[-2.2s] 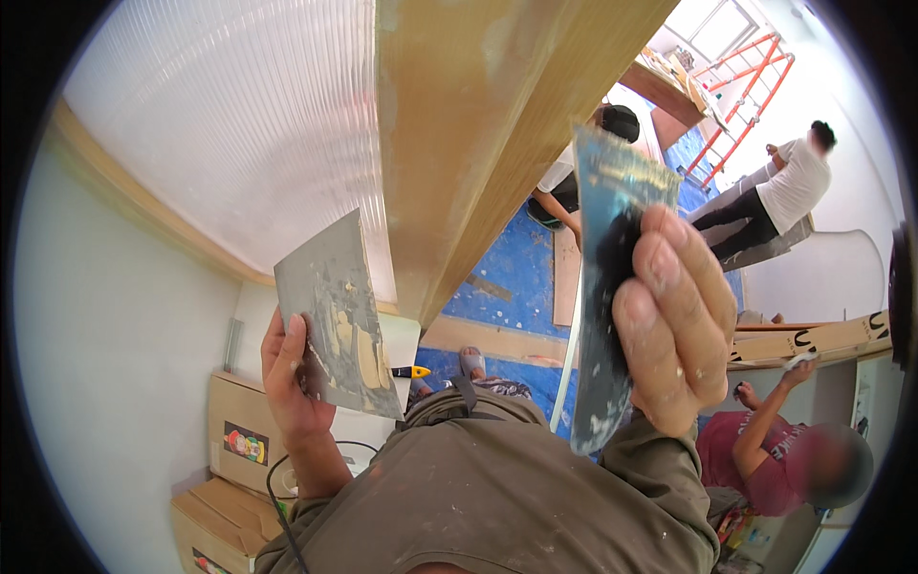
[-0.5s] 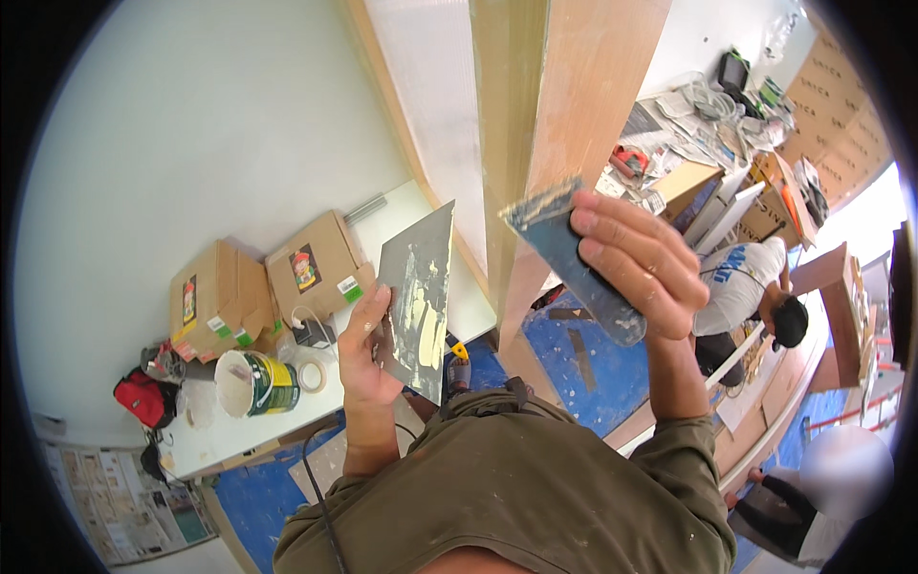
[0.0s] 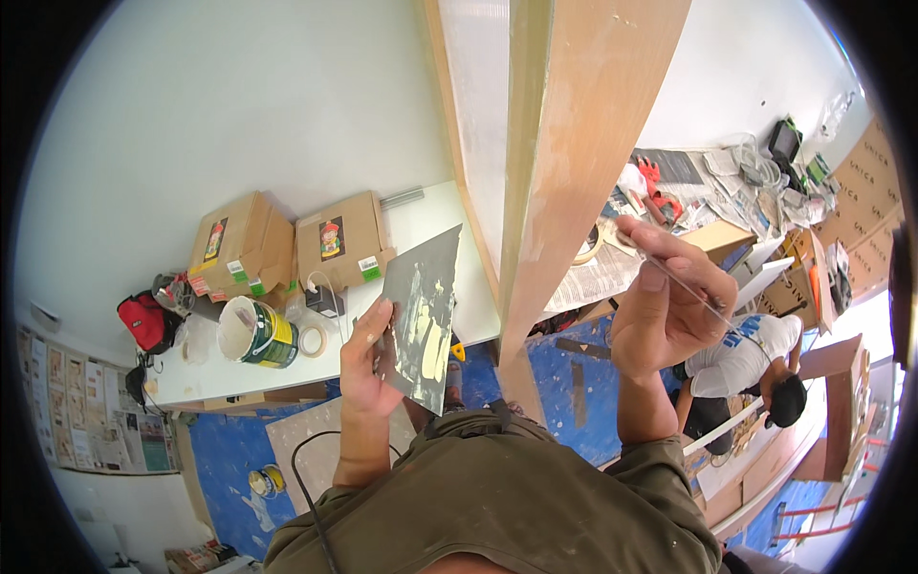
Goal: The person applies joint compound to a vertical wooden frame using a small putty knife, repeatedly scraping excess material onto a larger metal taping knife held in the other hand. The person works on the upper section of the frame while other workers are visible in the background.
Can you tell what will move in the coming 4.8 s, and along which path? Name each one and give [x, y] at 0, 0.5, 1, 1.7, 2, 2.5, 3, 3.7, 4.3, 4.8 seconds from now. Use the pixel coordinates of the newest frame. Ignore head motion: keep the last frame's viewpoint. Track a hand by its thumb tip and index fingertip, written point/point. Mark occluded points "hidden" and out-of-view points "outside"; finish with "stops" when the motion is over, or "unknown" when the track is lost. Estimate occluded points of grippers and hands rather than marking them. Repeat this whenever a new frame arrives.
wide gray metal taping knife: [422, 319] [437, 294] [455, 297] [422, 304] [385, 298] [376, 291] [388, 285] [328, 270] [371, 232] [366, 216]
small dark blue putty knife: [671, 273] [629, 250] [530, 380] [477, 379] [478, 363] [448, 342] [442, 347] [479, 369] [661, 301] [684, 227]
left hand: [377, 307]/[409, 292] [374, 271]/[412, 261] [409, 254]/[443, 250] [371, 269]/[400, 271] [345, 268]/[370, 277] [343, 260]/[361, 272] [346, 258]/[370, 268] [297, 263]/[315, 256] [345, 208]/[368, 211] [349, 189]/[376, 192]
right hand: [637, 259]/[680, 255] [648, 285]/[646, 248] [550, 406]/[541, 370] [497, 395]/[477, 382] [495, 381]/[483, 360] [458, 360]/[445, 327] [458, 359]/[442, 339] [473, 378]/[486, 366] [610, 265]/[669, 280] [643, 194]/[674, 202]

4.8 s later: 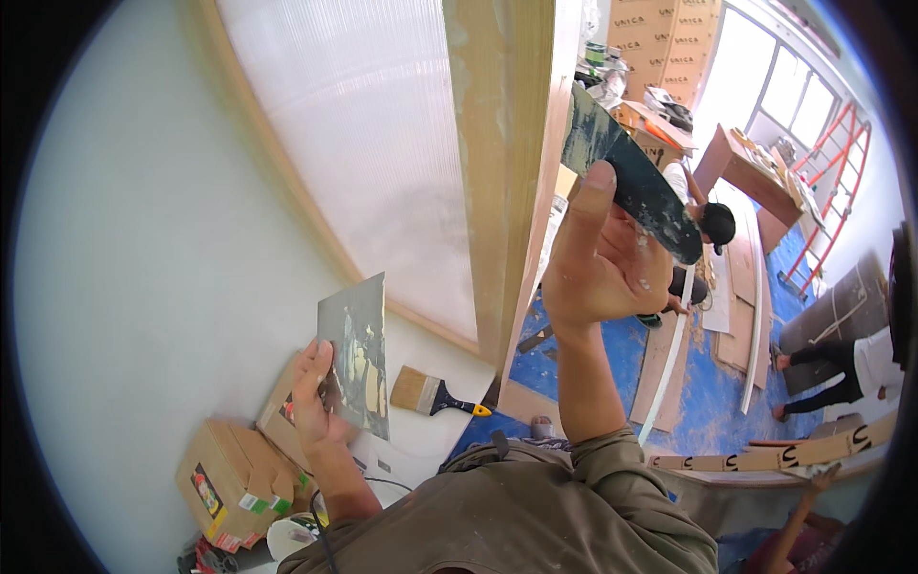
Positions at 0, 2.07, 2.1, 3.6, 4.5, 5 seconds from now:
wide gray metal taping knife: [354, 356] [395, 342] [398, 344] [578, 350] [608, 326] [608, 331]
small dark blue putty knife: [631, 175] [572, 305] [567, 309] hidden hidden hidden
left hand: [323, 343]/[344, 331] [373, 323]/[387, 313] [381, 326]/[396, 316] [544, 363]/[558, 358] [603, 342]/[610, 362] [605, 344]/[607, 359]
right hand: [601, 174]/[614, 166] [570, 307]/[563, 299] [568, 312]/[560, 304] [572, 323]/[564, 321] [583, 310]/[576, 309] [562, 321]/[552, 318]

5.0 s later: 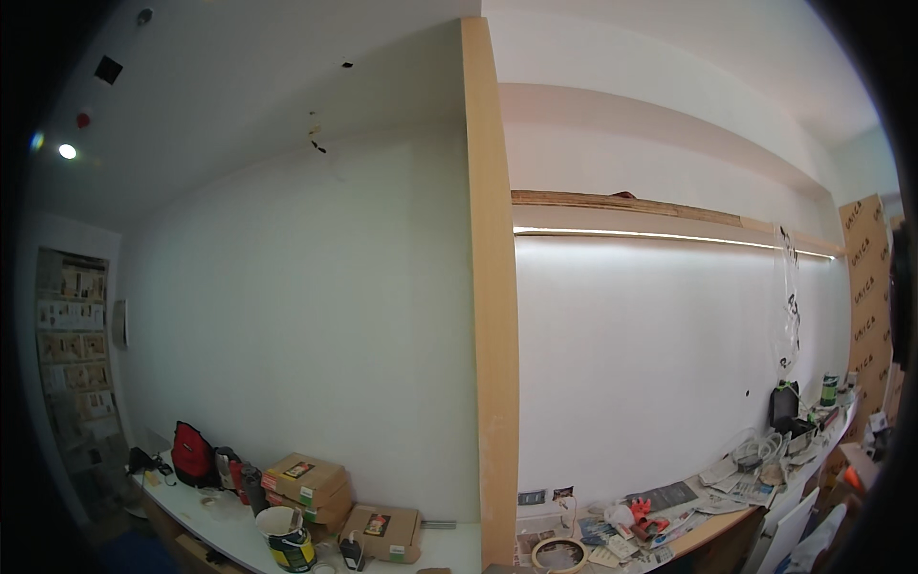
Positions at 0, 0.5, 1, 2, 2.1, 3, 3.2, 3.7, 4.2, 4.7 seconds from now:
wide gray metal taping knife: outside outside outside outside outside outside [151, 555] [205, 473] [240, 395] [276, 377]
small dark blue putty knife: hidden hidden hidden outside outside outside outside [342, 508] [349, 351] [406, 167]
left hand: outside outside outside outside outside [135, 570]/outside [134, 547]/[143, 549] [188, 470]/[197, 470] [234, 384]/[244, 388] [261, 362]/[271, 375]
right hand: outside outside outside outside outside outside outside [343, 514]/[343, 517] [346, 355]/[347, 351] [401, 173]/[406, 172]

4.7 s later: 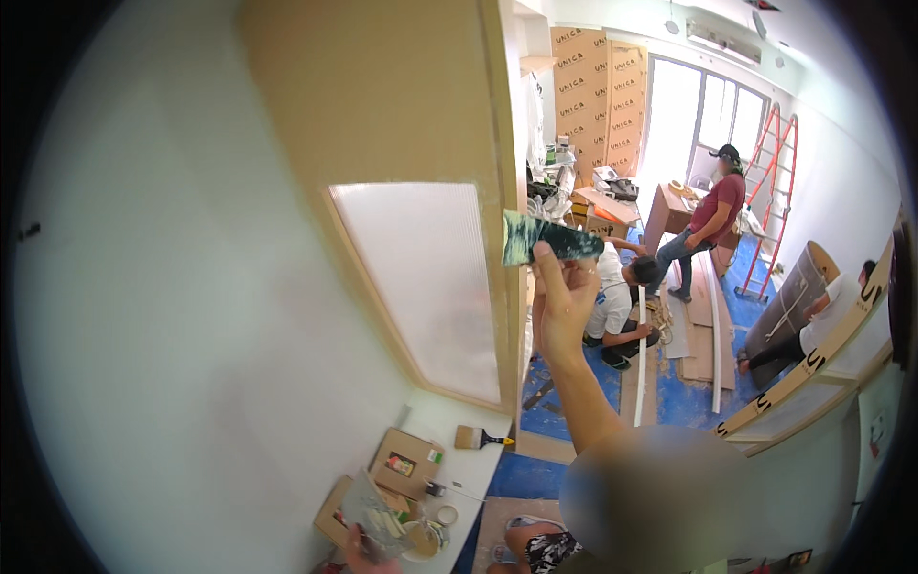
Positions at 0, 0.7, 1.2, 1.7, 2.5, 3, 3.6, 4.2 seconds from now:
wide gray metal taping knife: [373, 514] [379, 423] [389, 366] [398, 339] [385, 340] [381, 339] [352, 342] [364, 346]
small dark blue putty knife: [551, 241] outside outside outside outside outside outside outside
left hand: [355, 533]/[357, 521] [345, 429]/[358, 428] [357, 372]/[371, 363] [365, 345]/[380, 339] [355, 341]/[368, 337] [352, 341]/[367, 337] [323, 347]/[338, 338] [331, 352]/[346, 343]
right hand: [544, 249]/[544, 244] outside outside outside outside outside outside outside

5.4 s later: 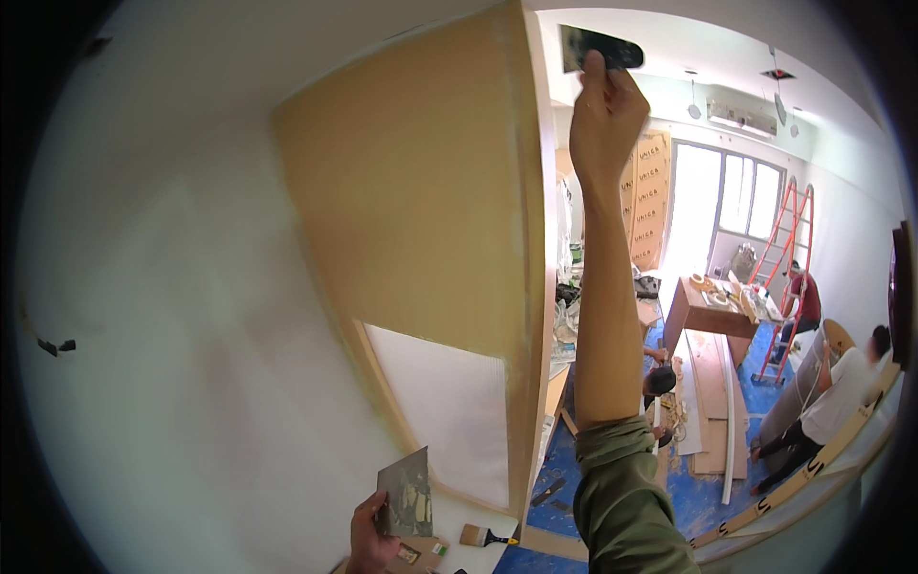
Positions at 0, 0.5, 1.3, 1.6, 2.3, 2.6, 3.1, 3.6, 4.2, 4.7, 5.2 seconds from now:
wide gray metal taping knife: [404, 494] [379, 497] [388, 498] [402, 499] [416, 465] [431, 466] [401, 492] [379, 497] [387, 497] [396, 496] [399, 495]
small dark blue putty knife: [600, 50] [550, 30] [572, 71] [569, 44] [468, 487] [456, 492] [440, 512] [469, 468] [632, 156] [578, 57] [557, 43]
left hand: [377, 495]/[392, 488] [353, 500]/[363, 495] [360, 500]/[371, 494] [374, 502]/[388, 496] [381, 458]/[402, 457] [397, 451]/[415, 454] [373, 466]/[380, 488] [346, 477]/[351, 494] [361, 488]/[374, 491] [370, 489]/[382, 491] [372, 485]/[386, 488]
right hand: [591, 58]/[576, 82] [547, 34]/[544, 25] [562, 75]/[557, 75] [562, 43]/[546, 46] [471, 501]/[462, 490] [459, 506]/[452, 498] [448, 524]/[432, 509] [462, 475]/[461, 461] [623, 160]/[606, 159] [573, 63]/[558, 71] [551, 52]/[549, 68]

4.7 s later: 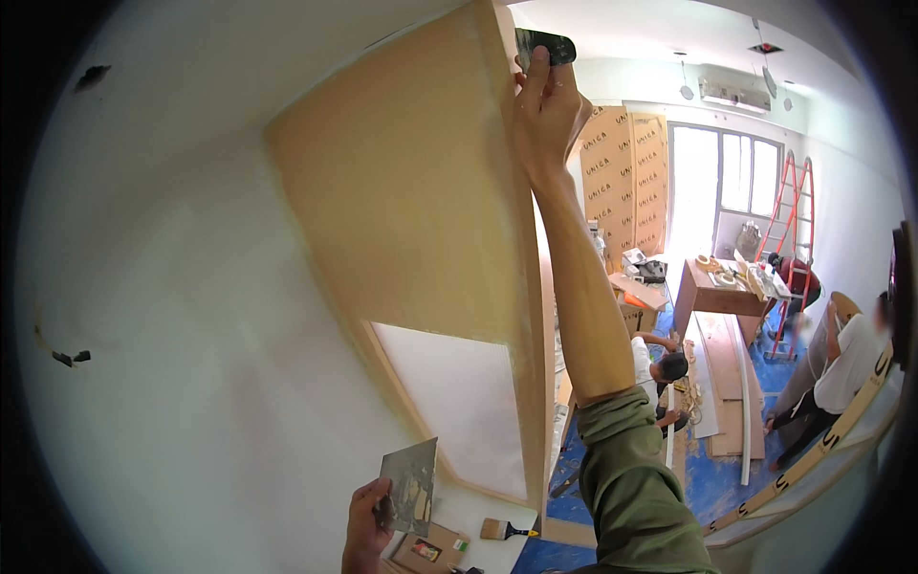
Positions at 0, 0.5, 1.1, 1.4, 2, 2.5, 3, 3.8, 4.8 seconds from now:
wide gray metal taping knife: [407, 488] [410, 486] [409, 489] [406, 489] [409, 488] [395, 488] [405, 495] [449, 432] [429, 499]
small dark blue putty knife: [544, 47] [521, 36] [525, 39] [522, 41] [576, 38] [519, 39] [525, 115] [488, 448] [523, 526]
left hand: [382, 481]/[394, 483] [384, 478]/[398, 480] [384, 478]/[395, 482] [381, 479]/[394, 482] [382, 479]/[394, 483] [368, 486]/[383, 484] [378, 489]/[391, 489] [417, 432]/[438, 431] [390, 474]/[400, 499]
right hand: [538, 54]/[527, 63] [515, 46]/[517, 62] [516, 49]/[519, 64] [513, 51]/[516, 65] [568, 46]/[559, 57] [518, 47]/[512, 39] [523, 115]/[514, 105] [495, 454]/[486, 444] [529, 531]/[515, 518]

